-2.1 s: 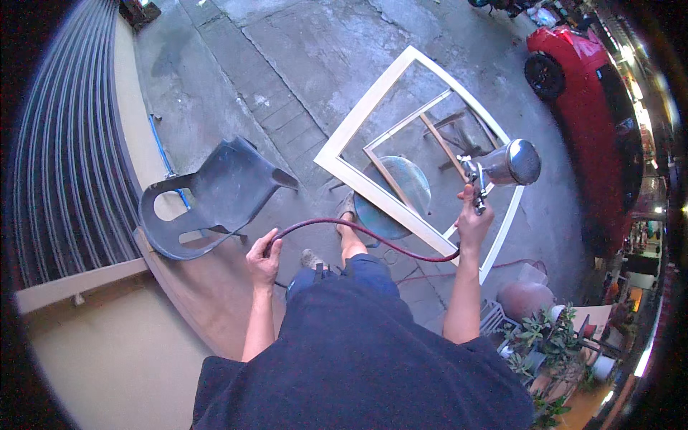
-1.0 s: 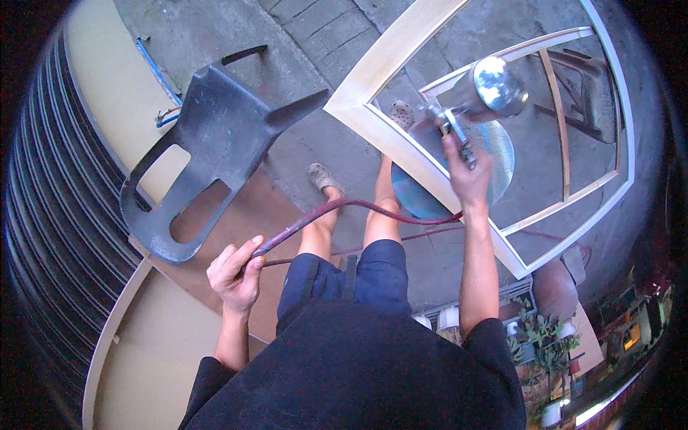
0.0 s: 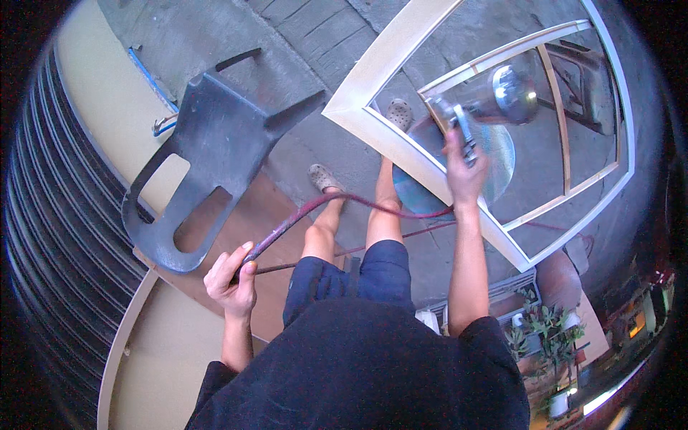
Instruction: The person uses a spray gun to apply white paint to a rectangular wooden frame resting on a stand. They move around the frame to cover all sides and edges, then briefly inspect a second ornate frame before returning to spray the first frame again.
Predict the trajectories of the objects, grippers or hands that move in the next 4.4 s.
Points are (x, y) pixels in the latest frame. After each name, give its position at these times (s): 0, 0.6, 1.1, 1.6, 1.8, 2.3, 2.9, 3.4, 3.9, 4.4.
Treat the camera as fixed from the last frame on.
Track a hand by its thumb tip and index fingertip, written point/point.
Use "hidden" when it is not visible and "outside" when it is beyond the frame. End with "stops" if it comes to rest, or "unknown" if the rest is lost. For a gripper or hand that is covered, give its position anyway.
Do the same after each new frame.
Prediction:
metal spray gun with paint cup: (486, 107) (524, 34) hidden hidden hidden (556, 15) (468, 83) (447, 235) (464, 366) (482, 372)
red air hose: (342, 195) (420, 133) (495, 64) (514, 42) (513, 58) (465, 100) (366, 192) (352, 250) (365, 284) (394, 317)
left hand: (255, 258)/(245, 243) (305, 220)/(294, 202) (381, 189)/(375, 170) (405, 189)/(397, 171) (399, 186)/(392, 168) (326, 197)/(318, 180) (269, 238)/(265, 226) (277, 227)/(276, 226) (292, 206)/(294, 197) (326, 237)/(312, 239)
right hand: (449, 134)/(451, 136) (500, 57)/(497, 66) outside unknown

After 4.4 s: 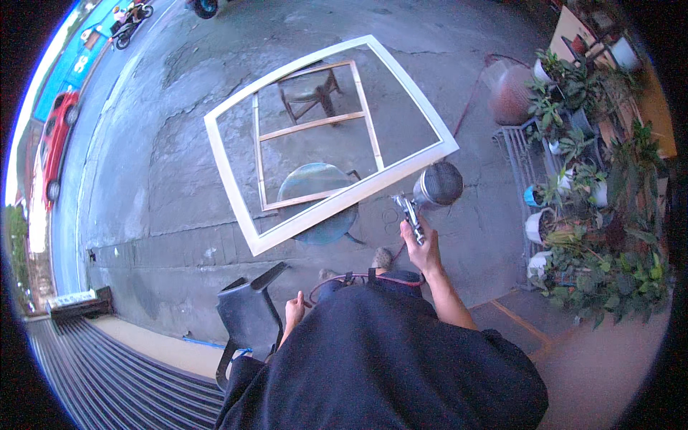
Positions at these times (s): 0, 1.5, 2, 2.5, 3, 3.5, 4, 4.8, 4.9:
metal spray gun with paint cup: (427, 196) (483, 189) (490, 190) (511, 140) (458, 160) (415, 182) (455, 150) (443, 169) (433, 175)
red air hose: (360, 276) (399, 283) (408, 269) (440, 203) (409, 219) (379, 234) (410, 213) (396, 227) (388, 231)
left hand: (302, 292)/(307, 305) (363, 273)/(362, 279) (345, 277)/(338, 291) (395, 234)/(393, 236) (359, 246)/(357, 250) (332, 259)/(329, 264) (365, 245)/(361, 249) (346, 254)/(343, 257) (338, 258)/(335, 261)
right hand: (403, 224)/(406, 228) (443, 210)/(440, 213) (471, 206)/(469, 217) (496, 149)/(497, 160) (446, 174)/(448, 184) (404, 199)/(408, 205) (443, 167)/(447, 180) (430, 185)/(432, 192) (421, 190)/(423, 198)

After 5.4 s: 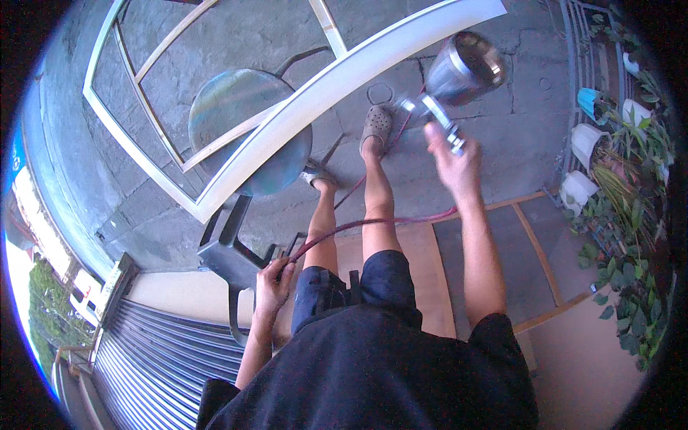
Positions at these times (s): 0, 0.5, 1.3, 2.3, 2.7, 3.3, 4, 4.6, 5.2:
metal spray gun with paint cup: (454, 84) (579, 44) (457, 109) (547, 49) (567, 54) (422, 125) (558, 46) (497, 74) (372, 115)
red air hose: (365, 221) (448, 131) (349, 209) (428, 151) (437, 142) (329, 218) (428, 149) (362, 183) (289, 244)
left hand: (292, 265)/(291, 261) (373, 202)/(367, 193) (285, 246)/(284, 243) (347, 215)/(344, 207) (349, 209)/(346, 202) (266, 247)/(267, 245) (339, 220)/(337, 212) (286, 227)/(286, 224) (225, 271)/(227, 268)
right hand: (427, 128)/(433, 144) (552, 48)/(546, 61) (422, 143)/(424, 150) (519, 61)/(515, 76) (543, 56)/(534, 72) (390, 164)/(395, 168) (531, 54)/(525, 71) (462, 99)/(461, 117) (345, 164)/(353, 165)

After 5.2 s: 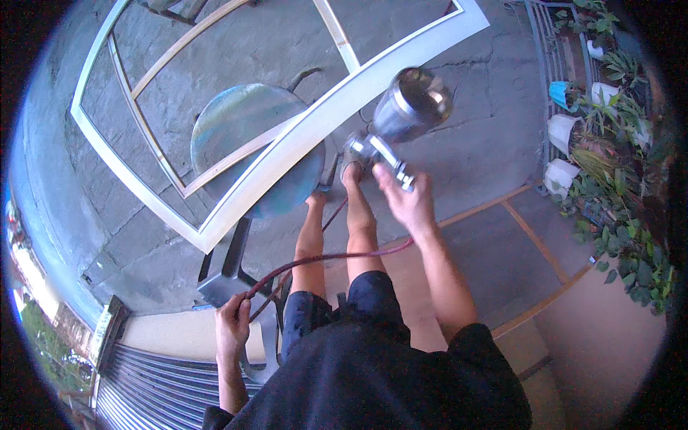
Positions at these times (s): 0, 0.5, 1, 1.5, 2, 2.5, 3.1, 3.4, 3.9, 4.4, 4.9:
metal spray gun with paint cup: (400, 120) (541, 37) (514, 123) (513, 146) (538, 155) (529, 169) (443, 370) (425, 393) (411, 395) (428, 357) (379, 325)
red air hose: (325, 257) (430, 128) (396, 179) (395, 179) (392, 202) (385, 244) (338, 319) (341, 332) (324, 331) (324, 326) (303, 323)
left hand: (248, 298)/(249, 295) (355, 206)/(351, 195) (312, 236)/(310, 232) (314, 228)/(308, 221) (318, 232)/(310, 226) (330, 258)/(314, 248) (292, 283)/(285, 276) (297, 296)/(290, 290) (290, 302)/(283, 296) (287, 307)/(283, 304) (267, 308)/(266, 306)
right hand: (380, 168)/(383, 170) (515, 44)/(509, 63) (488, 135)/(477, 131) (482, 155)/(477, 150) (500, 167)/(495, 159) (490, 217)/(486, 204) (393, 382)/(397, 366) (376, 397)/(381, 379) (366, 397)/(370, 379) (370, 374)/(371, 352) (341, 343)/(348, 331)

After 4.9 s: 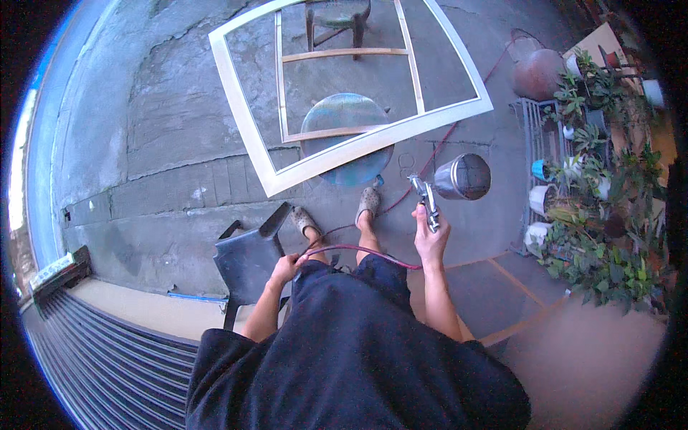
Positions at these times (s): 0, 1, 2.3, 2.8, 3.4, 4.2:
metal spray gun with paint cup: (449, 184) (479, 138) (438, 131) (452, 142) (364, 175) (458, 142)
red air hose: (357, 247) (397, 190) (367, 197) (370, 200) (320, 227) (382, 202)
left hand: (304, 256)/(298, 261) (350, 216)/(344, 220) (322, 227)/(318, 226) (322, 231)/(323, 223) (272, 257)/(275, 250) (334, 241)/(338, 227)
right hand: (422, 206)/(421, 211) (463, 146)/(462, 158) (420, 147)/(422, 159) (434, 153)/(433, 163) (348, 196)/(353, 200) (442, 152)/(442, 162)

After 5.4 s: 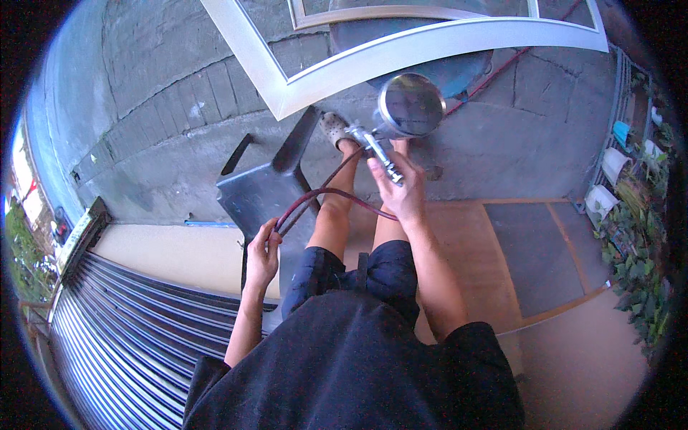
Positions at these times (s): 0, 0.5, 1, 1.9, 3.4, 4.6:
metal spray gun with paint cup: (398, 118) (530, 83) (581, 87) (393, 109) (308, 114) (474, 102)
red air hose: (333, 190) (410, 165) (445, 147) (335, 192) (283, 207) (331, 197)
left hand: (274, 234)/(275, 221) (336, 224)/(338, 204) (363, 211)/(368, 189) (283, 236)/(285, 224) (263, 259)/(262, 249) (275, 244)/(280, 239)
right hand: (373, 161)/(381, 159) (499, 98)/(493, 118) (558, 89)/(545, 101) (374, 157)/(383, 157) (294, 166)/(307, 166) (440, 125)/(437, 138)

